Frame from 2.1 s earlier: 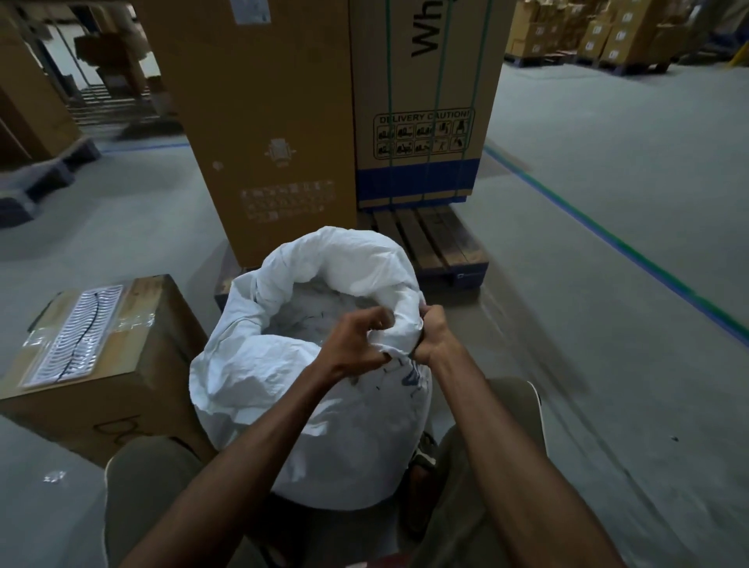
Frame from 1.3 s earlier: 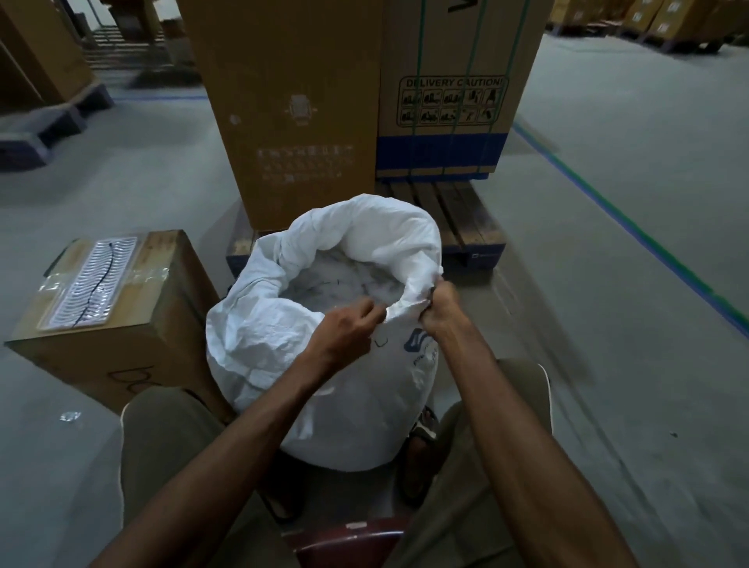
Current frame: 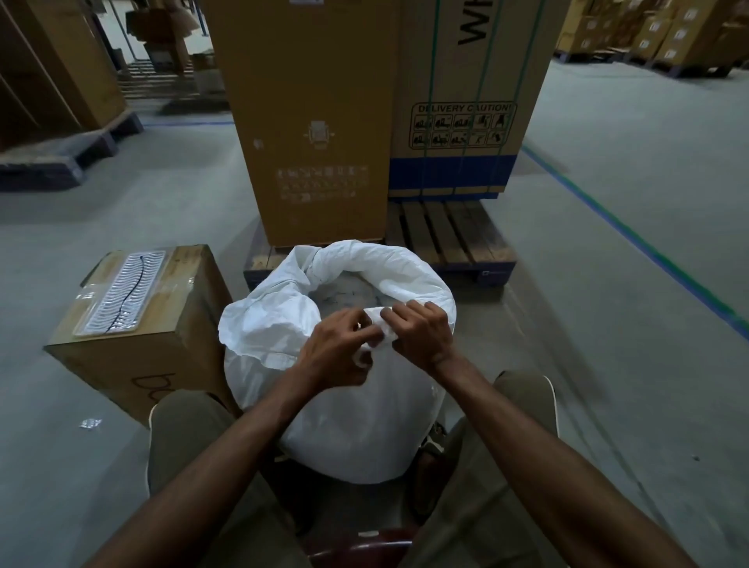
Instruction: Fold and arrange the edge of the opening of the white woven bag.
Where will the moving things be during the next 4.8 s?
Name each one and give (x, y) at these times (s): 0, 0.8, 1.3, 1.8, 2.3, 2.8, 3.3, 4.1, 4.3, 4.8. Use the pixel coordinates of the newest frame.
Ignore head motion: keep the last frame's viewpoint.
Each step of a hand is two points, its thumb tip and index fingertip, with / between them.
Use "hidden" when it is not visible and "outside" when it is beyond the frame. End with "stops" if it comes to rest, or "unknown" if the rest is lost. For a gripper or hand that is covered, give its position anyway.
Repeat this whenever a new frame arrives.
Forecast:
left hand: (372, 358)/(375, 344) (372, 368)/(373, 342) (354, 380)/(375, 367) (384, 377)/(397, 347) (376, 356)/(398, 354) (319, 350)/(320, 359) (292, 359)/(320, 347) (267, 364)/(282, 355) (258, 365)/(279, 360) (246, 348)/(265, 337)
right hand: (395, 320)/(393, 320) (400, 353)/(385, 336) (432, 334)/(424, 345) (445, 343)/(429, 337) (393, 346)/(392, 354) (406, 353)/(388, 346) (327, 398)/(338, 359) (299, 399)/(311, 357) (309, 396)/(310, 380) (263, 404)/(284, 378)

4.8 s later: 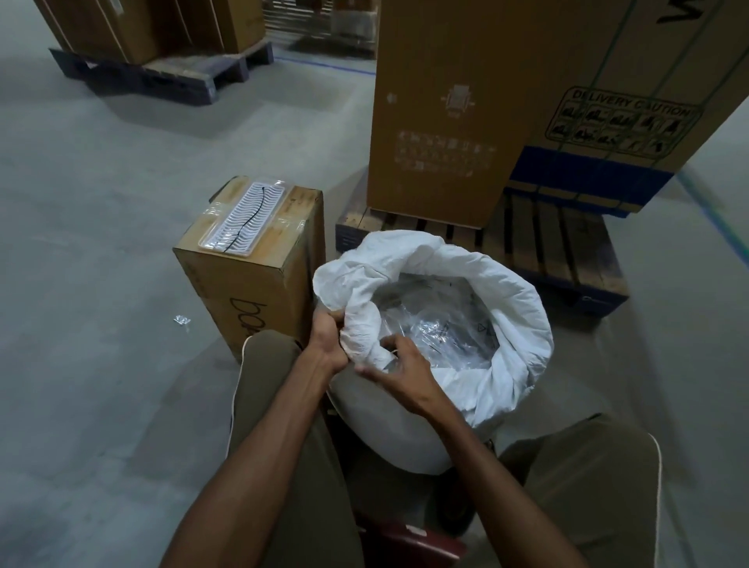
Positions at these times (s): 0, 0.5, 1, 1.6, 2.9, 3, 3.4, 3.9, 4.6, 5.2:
white woven bag: (431, 344) (430, 342) (431, 345) (431, 343) (432, 342) (438, 341) (438, 342) (449, 361) (445, 371) (441, 367)
left hand: (346, 307)/(366, 302) (363, 305)/(358, 319) (341, 291)/(333, 304) (341, 298)/(353, 302) (364, 313)/(340, 266) (369, 298)/(349, 272) (364, 318)/(361, 306) (398, 306)/(389, 300) (404, 304)/(397, 281) (409, 301)/(415, 268)
right hand: (356, 371)/(376, 350) (369, 363)/(362, 360) (341, 356)/(358, 355) (334, 347)/(351, 338) (379, 301)/(370, 283) (378, 294)/(367, 273) (397, 287)/(389, 267) (412, 310)/(403, 289) (421, 313)/(421, 293) (435, 306)/(433, 291)

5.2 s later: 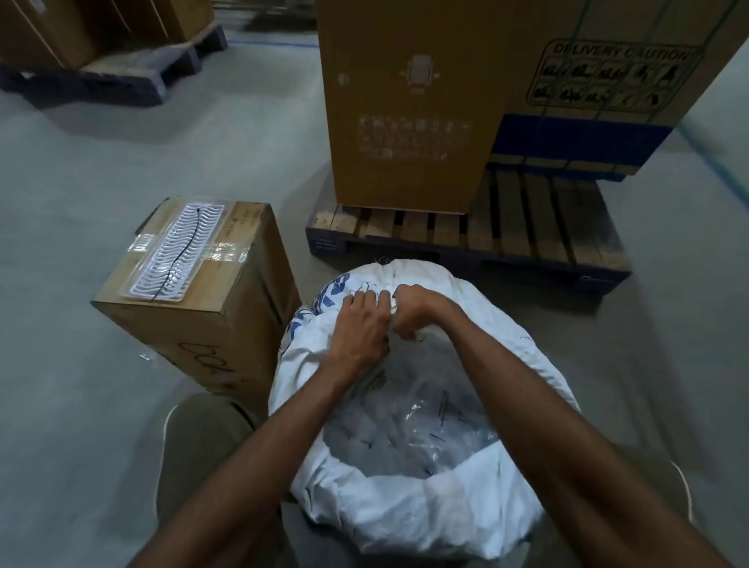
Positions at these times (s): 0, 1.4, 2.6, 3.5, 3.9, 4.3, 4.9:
white woven bag: (419, 410) (413, 407) (418, 391) (418, 386) (418, 379) (417, 378) (413, 371)
left hand: (377, 331)/(379, 291) (413, 308)/(419, 284) (468, 295)/(467, 281) (506, 289)/(482, 304) (506, 279)/(495, 285) (518, 299)/(495, 301) (533, 303)/(511, 302)
right hand: (406, 337)/(402, 318) (425, 321)/(433, 298) (475, 292)/(472, 316) (531, 278)/(489, 302) (529, 300)/(510, 312) (539, 297)/(520, 326) (547, 311)/(521, 311)

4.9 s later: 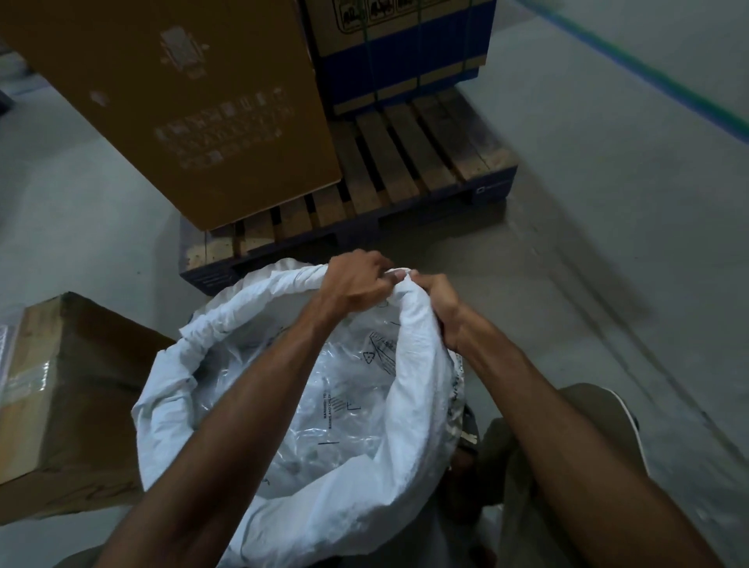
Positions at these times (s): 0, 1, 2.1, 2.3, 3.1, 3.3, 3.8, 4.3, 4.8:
white woven bag: (304, 410) (297, 408) (309, 446) (308, 457) (300, 445) (301, 442) (299, 445) (290, 448) (285, 452)
left hand: (400, 269)/(386, 274) (415, 303)/(397, 316) (422, 498)/(401, 435) (422, 521)/(381, 484) (362, 534)/(349, 491) (335, 530)/(339, 509) (295, 540)/(258, 540) (275, 534)/(294, 504) (259, 535)/(284, 513)
right hand: (417, 270)/(392, 284) (433, 329)/(446, 345) (437, 385)/(419, 396) (445, 405)/(409, 409) (434, 439)/(400, 432) (420, 421)/(397, 430) (395, 445)/(374, 456) (363, 493)/(424, 473) (361, 547)/(346, 534)

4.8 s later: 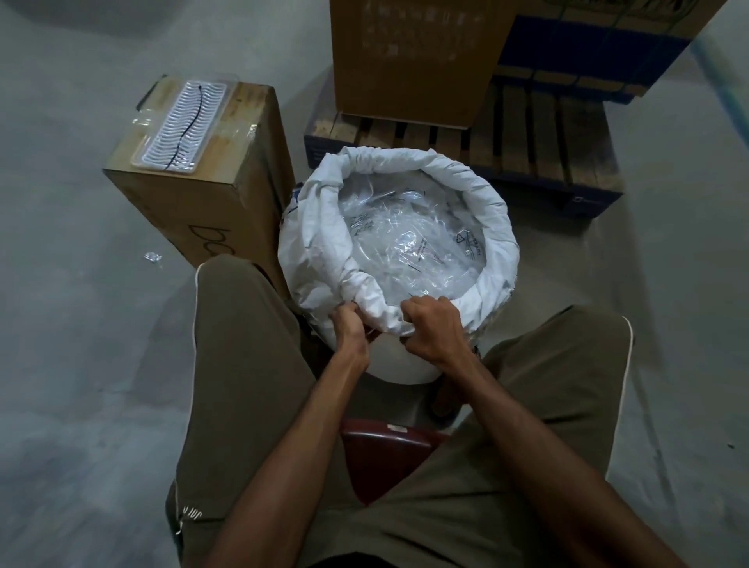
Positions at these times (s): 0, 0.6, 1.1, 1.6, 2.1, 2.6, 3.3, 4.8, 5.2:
white woven bag: (398, 260) (400, 260) (394, 256) (396, 255) (395, 251) (395, 251) (397, 245) (415, 256) (410, 245)
left hand: (357, 301)/(368, 304) (340, 298)/(348, 285) (338, 255)/(310, 263) (288, 268)/(316, 263) (312, 236)/(300, 252) (318, 226)/(289, 239) (293, 213)/(298, 220) (352, 183)/(350, 178) (346, 160)/(348, 173)
right hand: (417, 344)/(414, 328) (371, 326)/(390, 298) (375, 335)/(381, 325) (334, 318)/(352, 289) (348, 306)/(346, 297) (330, 291)/(341, 285) (329, 199)/(326, 186) (357, 167)/(362, 172) (366, 150)/(384, 164)

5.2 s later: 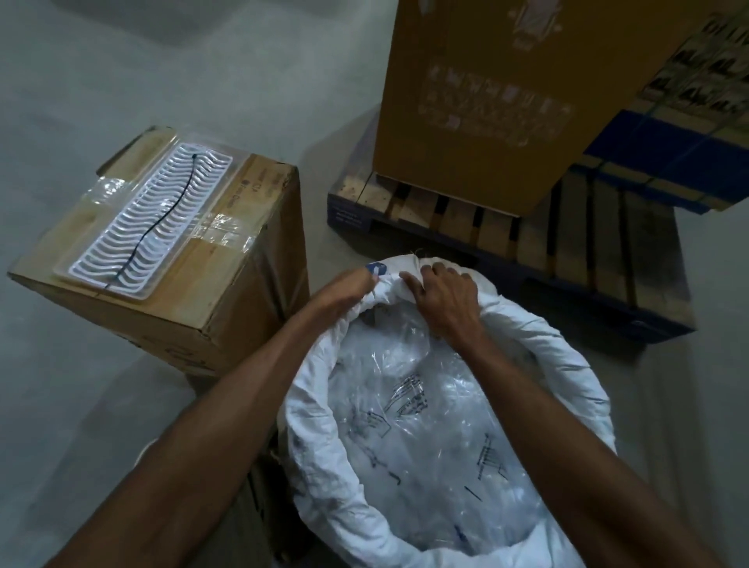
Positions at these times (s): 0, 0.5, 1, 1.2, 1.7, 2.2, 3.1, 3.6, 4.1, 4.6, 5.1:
white woven bag: (447, 422) (436, 408) (431, 409) (435, 405) (436, 407) (438, 410) (434, 414) (435, 407) (429, 414) (422, 420) (420, 431)
left hand: (376, 277)/(376, 290) (408, 274)/(398, 277) (429, 282)/(414, 257) (433, 281)/(420, 268) (454, 282)/(442, 257) (465, 278)/(448, 281) (511, 311)/(488, 305) (533, 328)/(503, 326) (552, 356)/(528, 355) (558, 361)/(536, 350) (551, 371)/(525, 371)
right hand: (407, 273)/(426, 287) (414, 247)/(422, 270) (439, 248)/(443, 276) (442, 245)/(444, 273) (476, 260)/(475, 290) (502, 307)/(521, 319) (534, 345)/(531, 346) (559, 340)/(554, 361) (561, 349)/(542, 366) (569, 371)/(557, 387) (571, 402)/(573, 427)

